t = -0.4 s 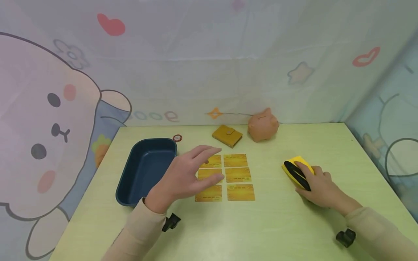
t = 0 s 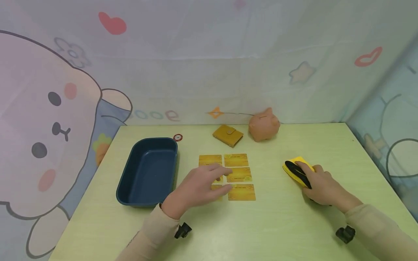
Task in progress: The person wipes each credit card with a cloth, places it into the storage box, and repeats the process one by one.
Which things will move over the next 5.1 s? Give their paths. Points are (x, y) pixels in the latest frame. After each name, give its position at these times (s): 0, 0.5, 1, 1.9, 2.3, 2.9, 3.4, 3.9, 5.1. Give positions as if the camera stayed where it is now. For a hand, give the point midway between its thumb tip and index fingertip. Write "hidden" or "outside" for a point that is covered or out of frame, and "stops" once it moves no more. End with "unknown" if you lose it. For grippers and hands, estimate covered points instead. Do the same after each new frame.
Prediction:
yellow cloth with black trim: (304, 177) (301, 173) (293, 166) (276, 163) (274, 163) (272, 163) (270, 160) (260, 154) (242, 156)
gold credit card: (242, 192) (242, 192) (242, 192) (242, 192) (243, 194) (245, 195) (246, 188) (237, 164) hidden
left hand: (229, 178) (235, 188) (238, 190) (235, 188) (236, 188) (235, 188) (239, 175) (226, 157) (226, 152)
right hand: (292, 172) (291, 167) (281, 158) (265, 154) (264, 155) (263, 154) (261, 152) (252, 147) (232, 158)

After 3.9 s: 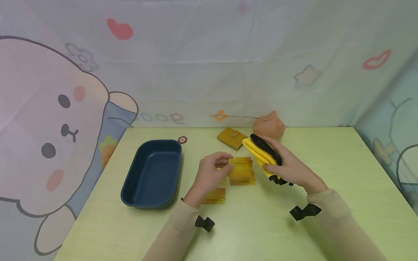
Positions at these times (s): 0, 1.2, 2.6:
yellow cloth with black trim: (264, 157) (246, 160) (250, 154)
gold credit card: (240, 167) hidden (228, 156)
left hand: (230, 159) (230, 155) (219, 148)
right hand: (256, 150) (236, 161) (246, 158)

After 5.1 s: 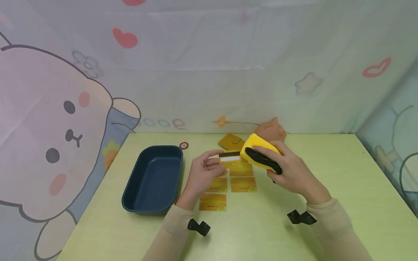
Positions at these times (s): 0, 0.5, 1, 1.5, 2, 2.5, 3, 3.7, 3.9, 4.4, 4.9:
yellow cloth with black trim: (261, 154) (250, 161) (245, 165) (247, 163) (251, 161) (254, 158) (259, 155) (269, 149) stops
gold credit card: (232, 160) (231, 164) (230, 164) (230, 163) (229, 162) (230, 158) (227, 154) (207, 147) (191, 144) (163, 149) (163, 159)
left hand: (223, 157) (226, 158) (230, 159) (228, 157) (224, 156) (220, 154) (214, 151) (195, 144) (181, 141) (156, 145) (158, 154)
right hand: (257, 157) (247, 164) (241, 169) (243, 168) (247, 165) (250, 163) (254, 159) (264, 153) stops

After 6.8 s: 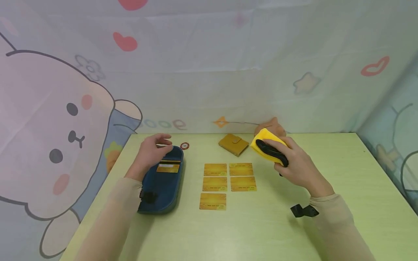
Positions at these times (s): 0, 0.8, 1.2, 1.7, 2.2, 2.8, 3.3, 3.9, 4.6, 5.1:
yellow cloth with black trim: (270, 147) (271, 147) (271, 146) (271, 147) (270, 147) (270, 147) (270, 147) (270, 148) (268, 149) (260, 153)
gold credit card: (244, 183) (244, 183) (244, 183) (244, 183) (244, 183) (244, 184) (245, 184) (245, 184) (246, 175) (247, 173)
left hand: (173, 141) (224, 164) (234, 172) (235, 177) (234, 179) (235, 180) (235, 180) (235, 178) (237, 170) (237, 168)
right hand: (265, 152) (268, 150) (267, 150) (267, 151) (266, 151) (266, 152) (266, 152) (266, 152) (264, 152) (256, 157)

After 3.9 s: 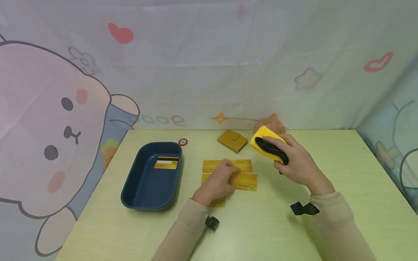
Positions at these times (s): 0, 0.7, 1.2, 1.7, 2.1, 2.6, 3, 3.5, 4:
yellow cloth with black trim: (269, 145) (267, 146) (259, 151) (246, 161) (244, 161) (246, 162) (250, 159) (257, 156) (265, 153)
gold credit card: (244, 181) (245, 172) (246, 171) hidden hidden hidden (228, 159) (231, 156) (227, 151)
left hand: (234, 175) (236, 168) (236, 165) (236, 162) (235, 160) (231, 156) (227, 155) (222, 152) (216, 148)
right hand: (265, 149) (264, 150) (255, 154) (242, 164) (242, 165) (243, 166) (247, 163) (253, 160) (260, 157)

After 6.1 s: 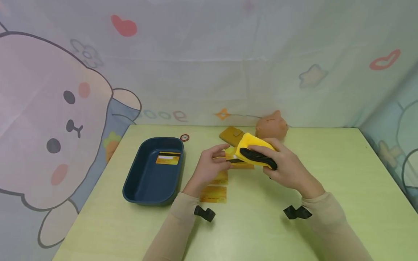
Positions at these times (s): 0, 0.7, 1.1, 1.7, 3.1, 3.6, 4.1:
yellow cloth with black trim: (257, 152) (249, 157) (246, 160) (255, 155) (265, 147) stops
gold credit card: (234, 155) hidden hidden (233, 153) (218, 150) (182, 143) (159, 149)
left hand: (228, 153) (234, 153) (232, 152) (226, 149) (208, 145) (175, 135) (157, 143)
right hand: (253, 156) (246, 161) (242, 164) (252, 159) (261, 152) stops

